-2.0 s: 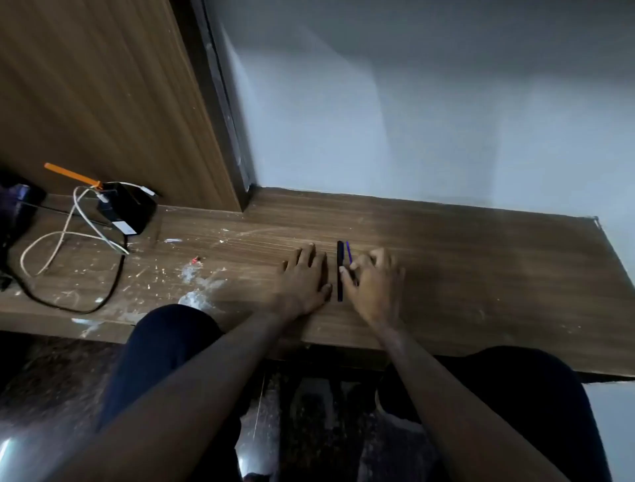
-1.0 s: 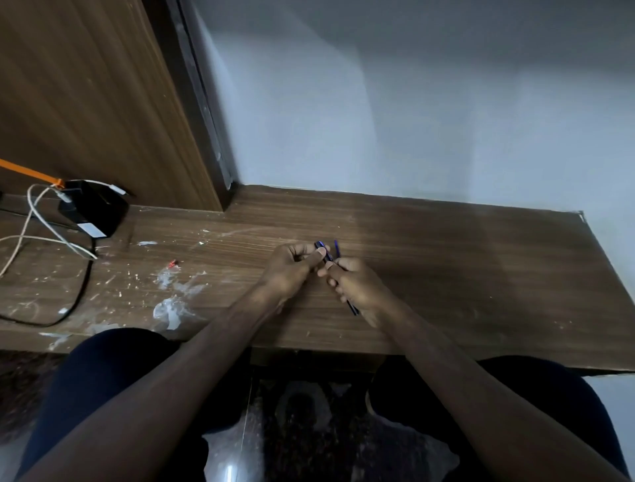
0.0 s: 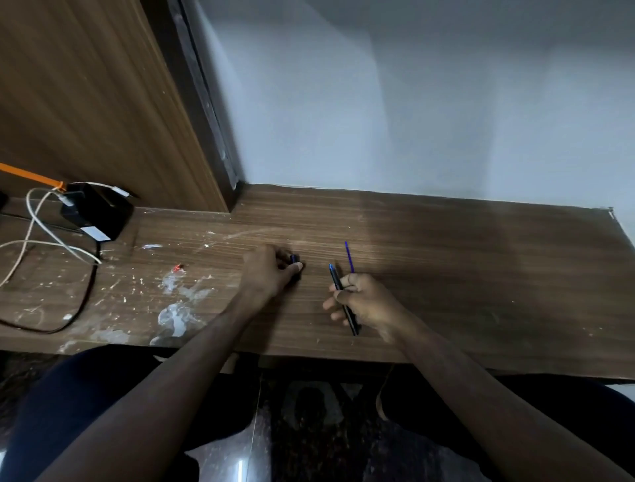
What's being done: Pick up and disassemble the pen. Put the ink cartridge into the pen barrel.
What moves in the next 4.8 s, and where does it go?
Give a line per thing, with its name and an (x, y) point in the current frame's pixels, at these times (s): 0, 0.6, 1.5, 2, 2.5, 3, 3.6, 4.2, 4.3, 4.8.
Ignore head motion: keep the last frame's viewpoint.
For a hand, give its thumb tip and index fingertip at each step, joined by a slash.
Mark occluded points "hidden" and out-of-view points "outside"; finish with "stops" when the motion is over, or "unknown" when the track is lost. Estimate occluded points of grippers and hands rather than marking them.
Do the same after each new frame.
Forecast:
black pen barrel: (347, 309) (337, 296) (336, 294) (339, 292) (334, 294) (354, 306) (351, 305) (347, 313) (352, 315) (369, 308)
blue-tipped pen grip section: (334, 274) (333, 256) (327, 257) (326, 253) (324, 255) (307, 248) (316, 278) (323, 279) stops
black and white ink refill: hidden hidden hidden hidden hidden (336, 272) (336, 271) (328, 273) (318, 263) (312, 283)
left hand: (298, 266)/(289, 263) (326, 256)/(338, 251) (327, 252)/(330, 250) (325, 246)/(330, 246) (325, 248)/(328, 251) (313, 236)/(306, 242) (322, 259)/(311, 264) (318, 246)/(315, 250) (307, 238)/(303, 243) (308, 258)/(301, 262)
right hand: (335, 291)/(329, 292) (331, 277)/(321, 280) (328, 277)/(324, 281) (325, 267)/(328, 274) (329, 272)/(322, 278) (337, 296)/(347, 292) (337, 292)/(347, 289) (333, 301)/(342, 296) (338, 304)/(347, 299) (354, 292)/(361, 292)

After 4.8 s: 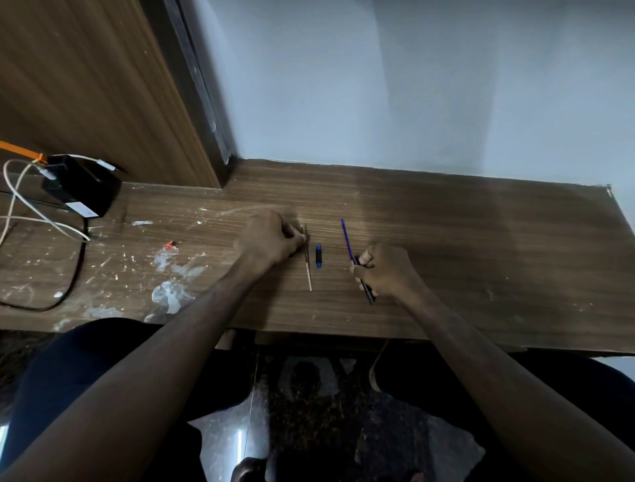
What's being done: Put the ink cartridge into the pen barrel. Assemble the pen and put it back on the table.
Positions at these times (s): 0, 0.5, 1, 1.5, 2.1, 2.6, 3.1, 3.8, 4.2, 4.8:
black pen barrel: (365, 285) (364, 260) (355, 254) (351, 251) (343, 245) (343, 249) (342, 234) (341, 256) stops
blue-tipped pen grip section: (319, 255) (319, 255) (319, 255) (319, 255) (319, 255) (319, 255) (320, 256) (310, 197) stops
blue ink refill: (347, 242) (349, 242) (331, 228) (303, 202) (308, 201) (338, 221) (354, 209) (345, 222) (326, 221) (328, 221)
left hand: (304, 235)/(296, 239) (313, 237)/(306, 243) (328, 234)/(321, 248) (305, 198)/(303, 210) (309, 195)/(306, 207) (339, 229)/(332, 224) (324, 253)/(312, 247) (310, 196)/(308, 192) (308, 195)/(304, 190) (312, 198)/(308, 193)
right hand: (350, 269)/(357, 269) (347, 266)/(355, 267) (342, 254)/(348, 263) (348, 249)/(347, 261) (334, 248)/(342, 239) (336, 239)/(340, 235) (340, 231)/(347, 229) (337, 248)/(345, 245) (331, 246)/(336, 244) (332, 247)/(337, 245)

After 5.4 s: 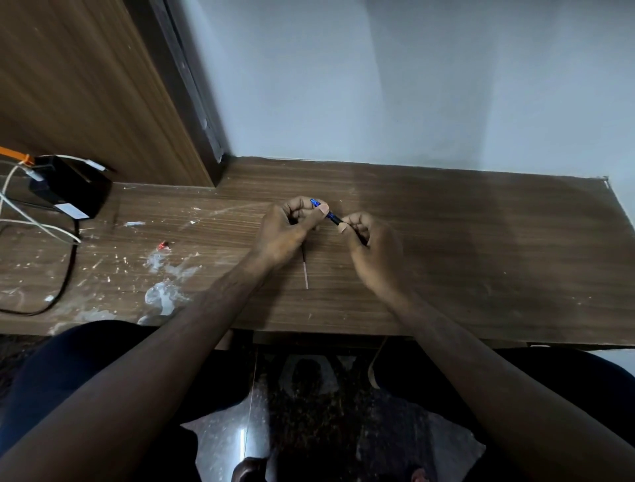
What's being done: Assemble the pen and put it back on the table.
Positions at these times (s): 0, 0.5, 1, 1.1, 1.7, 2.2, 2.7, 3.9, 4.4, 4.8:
black pen barrel: (349, 231) (353, 233) (348, 234) (349, 236) (348, 238) (345, 248) (342, 244) (336, 271) (327, 272) (331, 269)
blue-tipped pen grip section: (320, 207) (326, 209) (324, 207) (326, 208) (327, 210) (328, 209) (323, 209) (328, 233) (312, 234) (318, 233)
left hand: (326, 206)/(321, 223) (332, 211)/(336, 207) (328, 212)/(334, 208) (330, 213)/(335, 208) (328, 217)/(333, 210) (328, 210)/(335, 207) (322, 207)/(332, 209) (303, 216)/(304, 201) (296, 200)/(289, 195) (314, 213)/(308, 205)
right hand: (343, 224)/(341, 229) (345, 216)/(343, 228) (346, 218)/(337, 229) (344, 216)/(337, 226) (342, 216)/(335, 227) (343, 217)/(335, 227) (334, 228)/(330, 227) (329, 249)/(331, 243) (315, 254)/(323, 247) (319, 248)/(326, 244)

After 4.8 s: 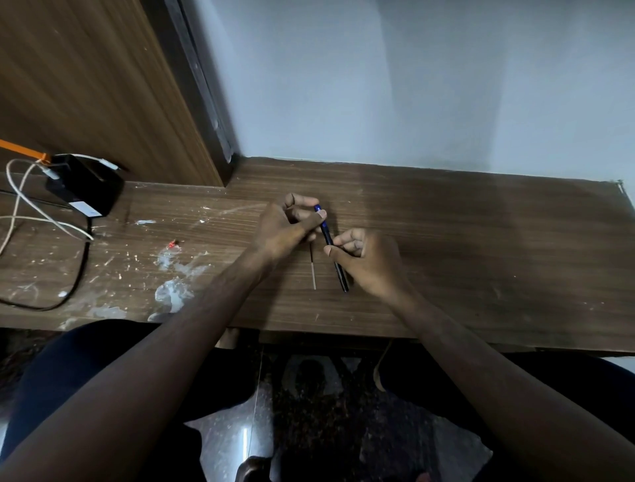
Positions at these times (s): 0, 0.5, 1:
left hand: (323, 214)/(317, 206) (326, 223)/(323, 214) (328, 220)/(332, 210)

